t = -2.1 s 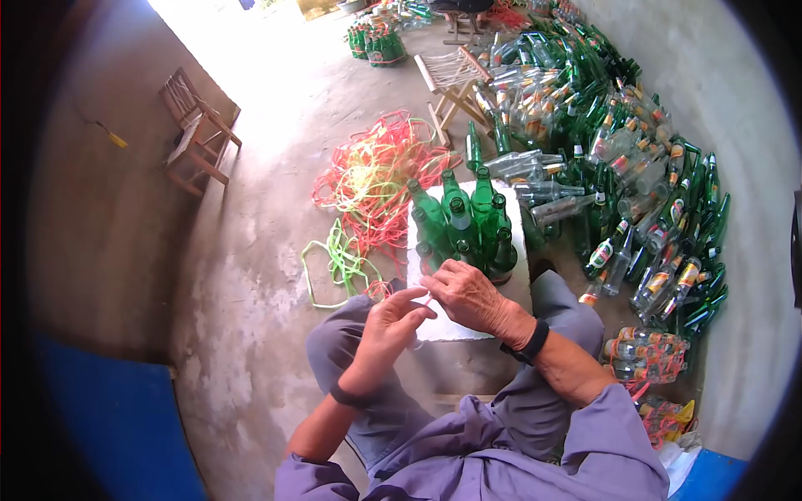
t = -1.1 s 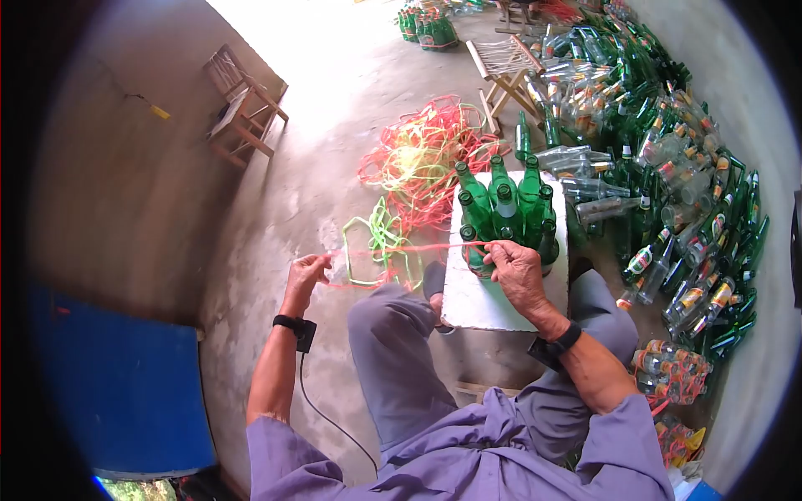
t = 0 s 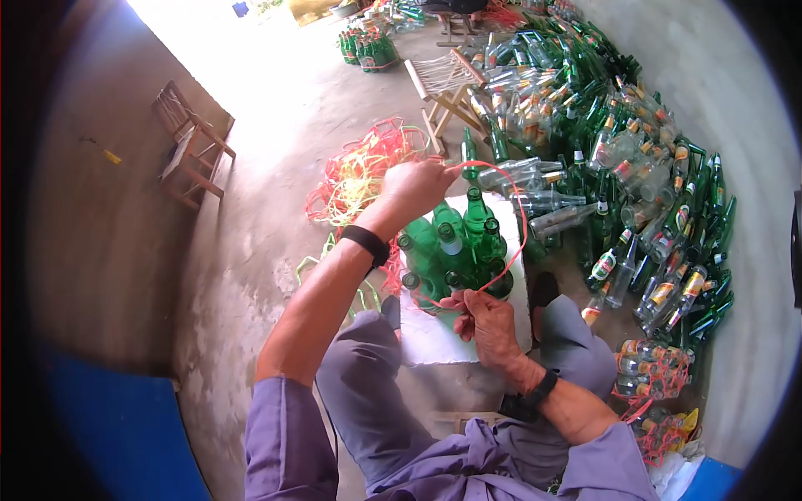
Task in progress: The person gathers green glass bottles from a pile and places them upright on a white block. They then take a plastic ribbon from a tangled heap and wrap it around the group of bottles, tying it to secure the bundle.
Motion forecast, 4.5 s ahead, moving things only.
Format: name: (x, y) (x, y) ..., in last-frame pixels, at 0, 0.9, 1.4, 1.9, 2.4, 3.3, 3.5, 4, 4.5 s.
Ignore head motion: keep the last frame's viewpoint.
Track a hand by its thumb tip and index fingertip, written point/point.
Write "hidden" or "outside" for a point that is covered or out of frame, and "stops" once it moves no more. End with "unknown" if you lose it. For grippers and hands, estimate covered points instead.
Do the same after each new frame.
red plastic ribbon: (516, 200) (506, 248) (504, 256) (504, 263) (481, 289) (462, 292) (464, 290) (449, 292) (426, 290)
left hand: (457, 171)/(438, 186) (410, 193)/(408, 203) (386, 229)/(390, 242) (398, 275)/(395, 289) (414, 302)/(418, 314) (411, 298)/(400, 279) (414, 294)/(404, 277) (411, 297)/(418, 305) (415, 296)/(425, 297)
right hand: (469, 291)/(454, 300) (489, 283)/(469, 291) (489, 284)/(473, 290) (484, 283)/(473, 289) (440, 327)/(429, 318) (412, 377)/(413, 392) (420, 380)/(422, 393) (419, 375)/(418, 379) (383, 278)/(395, 266)

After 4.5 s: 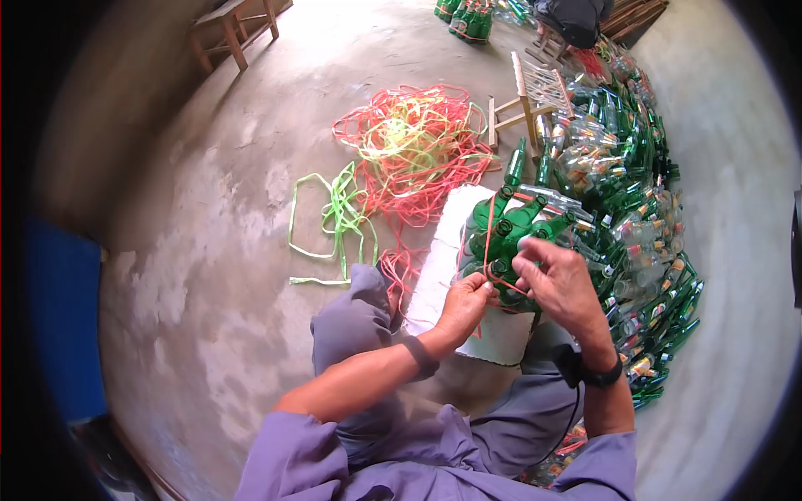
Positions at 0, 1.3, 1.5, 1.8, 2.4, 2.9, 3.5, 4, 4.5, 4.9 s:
red plastic ribbon: (504, 282) (491, 254) (490, 259) (487, 263) (487, 271) (516, 285) stops
right hand: (519, 263)/(524, 255) (492, 229)/(497, 238) (491, 233)/(501, 239) (484, 220)/(492, 242) (478, 223)/(490, 232) (561, 209)/(572, 218) (562, 250)/(574, 250) (566, 258)/(582, 256) stops

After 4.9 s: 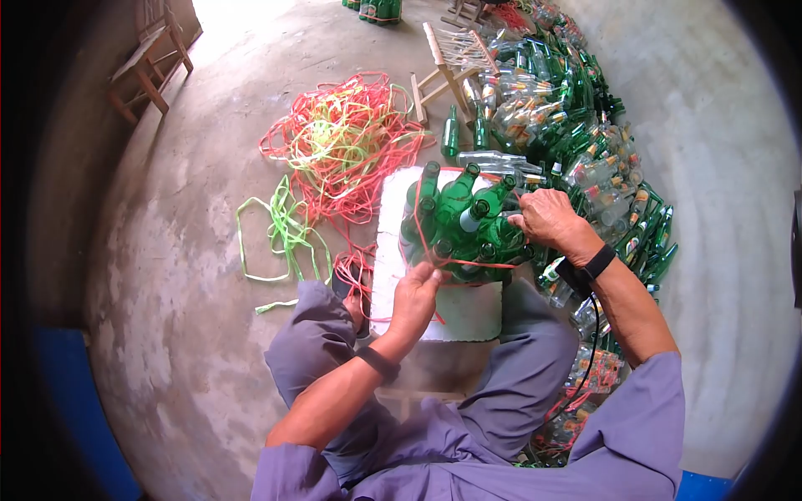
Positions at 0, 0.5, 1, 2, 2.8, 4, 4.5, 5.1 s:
red plastic ribbon: (470, 263) (473, 264) (476, 264) (469, 264) (472, 262) (479, 263) (489, 263) (494, 263)
right hand: (515, 222)/(531, 215) (520, 222)/(526, 214) (525, 221)/(529, 217) (479, 218)/(489, 215) (486, 220)/(498, 219) (562, 334)/(563, 328) (524, 357)/(523, 355) (573, 223)/(575, 209)

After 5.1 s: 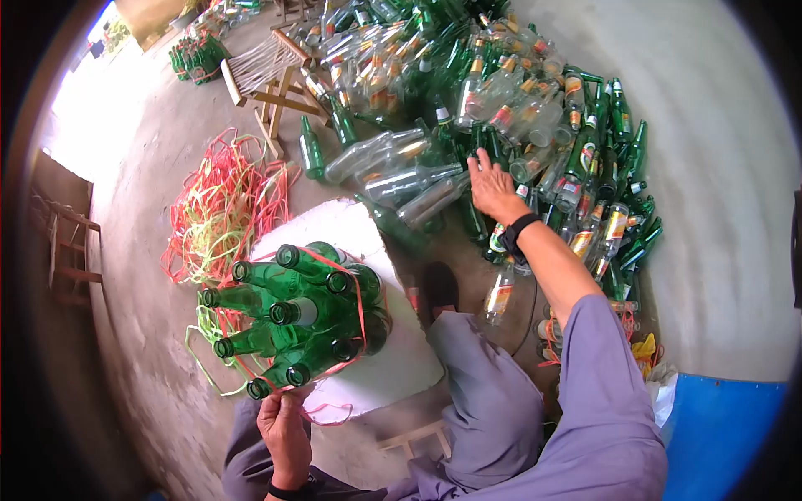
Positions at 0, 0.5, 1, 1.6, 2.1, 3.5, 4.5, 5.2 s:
red plastic ribbon: (357, 338) (362, 336) (356, 349) (331, 365) (315, 374) (300, 385) (304, 377) (305, 374)
green glass bottle with label: hidden hidden (489, 207) (488, 214) (468, 246) (215, 411) (209, 379) (217, 372)
right hand: (481, 183)/(477, 163) (484, 184)/(485, 178) (503, 209)/(502, 208) (512, 220)/(513, 216) (543, 236)/(560, 227) (200, 434)/(190, 423) (168, 379)/(176, 359) (199, 388)/(191, 359)

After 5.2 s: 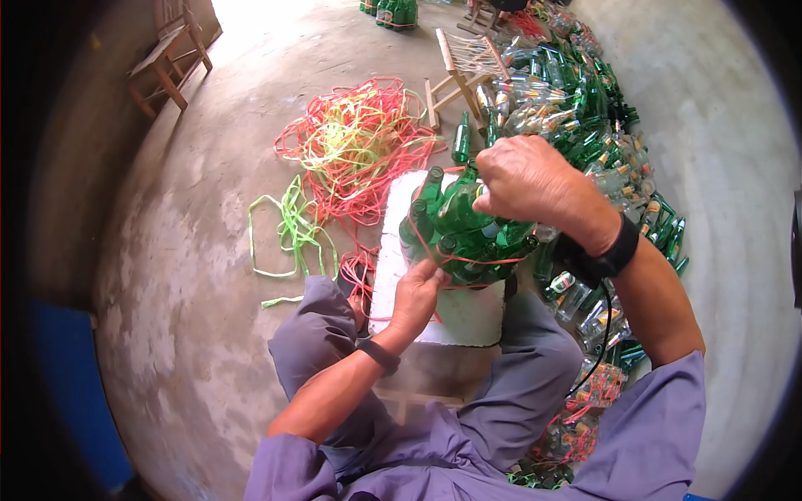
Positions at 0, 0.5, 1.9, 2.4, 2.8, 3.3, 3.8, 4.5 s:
red plastic ribbon: (474, 261) (471, 262) (456, 257) (463, 256) (467, 259) (476, 263) (484, 262) (488, 257)
green glass bottle with label: (464, 208) (464, 205) (441, 224) (441, 215) (447, 215) (455, 221) stops
left hand: (442, 271)/(450, 269) (442, 271)/(447, 276) (444, 272)/(444, 276) (443, 272)/(448, 265) (449, 269)/(457, 280) (453, 269)/(458, 274) (462, 264)/(468, 280) (469, 255)/(472, 244)
right hand: (494, 199)/(493, 182) (477, 184)/(483, 161) (439, 209)/(457, 209) (448, 206)/(457, 210) (439, 205)/(466, 198) (452, 298)/(452, 284) (479, 287)/(475, 295) (505, 259)/(507, 267)

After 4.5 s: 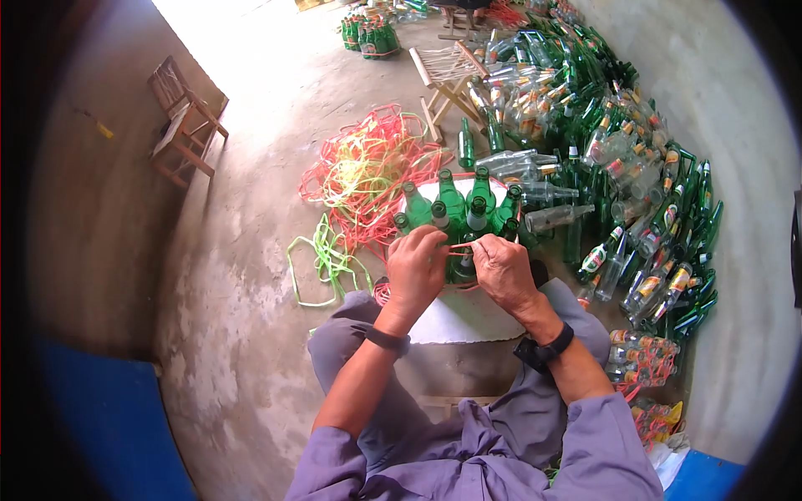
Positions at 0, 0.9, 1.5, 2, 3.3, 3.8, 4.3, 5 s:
red plastic ribbon: (460, 247) (470, 251) (499, 248) (499, 247) (507, 237) (502, 246) stops
left hand: (444, 249)/(443, 238) (448, 248)/(447, 239) (478, 249)/(475, 233) (479, 251)/(472, 233) (495, 253)/(493, 233) (490, 252)/(491, 233) (487, 254)/(486, 239) (490, 250)/(477, 248)
right hand: (475, 245)/(480, 253) (488, 242)/(493, 254) (488, 253)/(490, 259) (486, 251)/(481, 260) (478, 252)/(477, 266) (483, 257)/(476, 265) (473, 259)/(471, 278) (470, 267)/(464, 283)

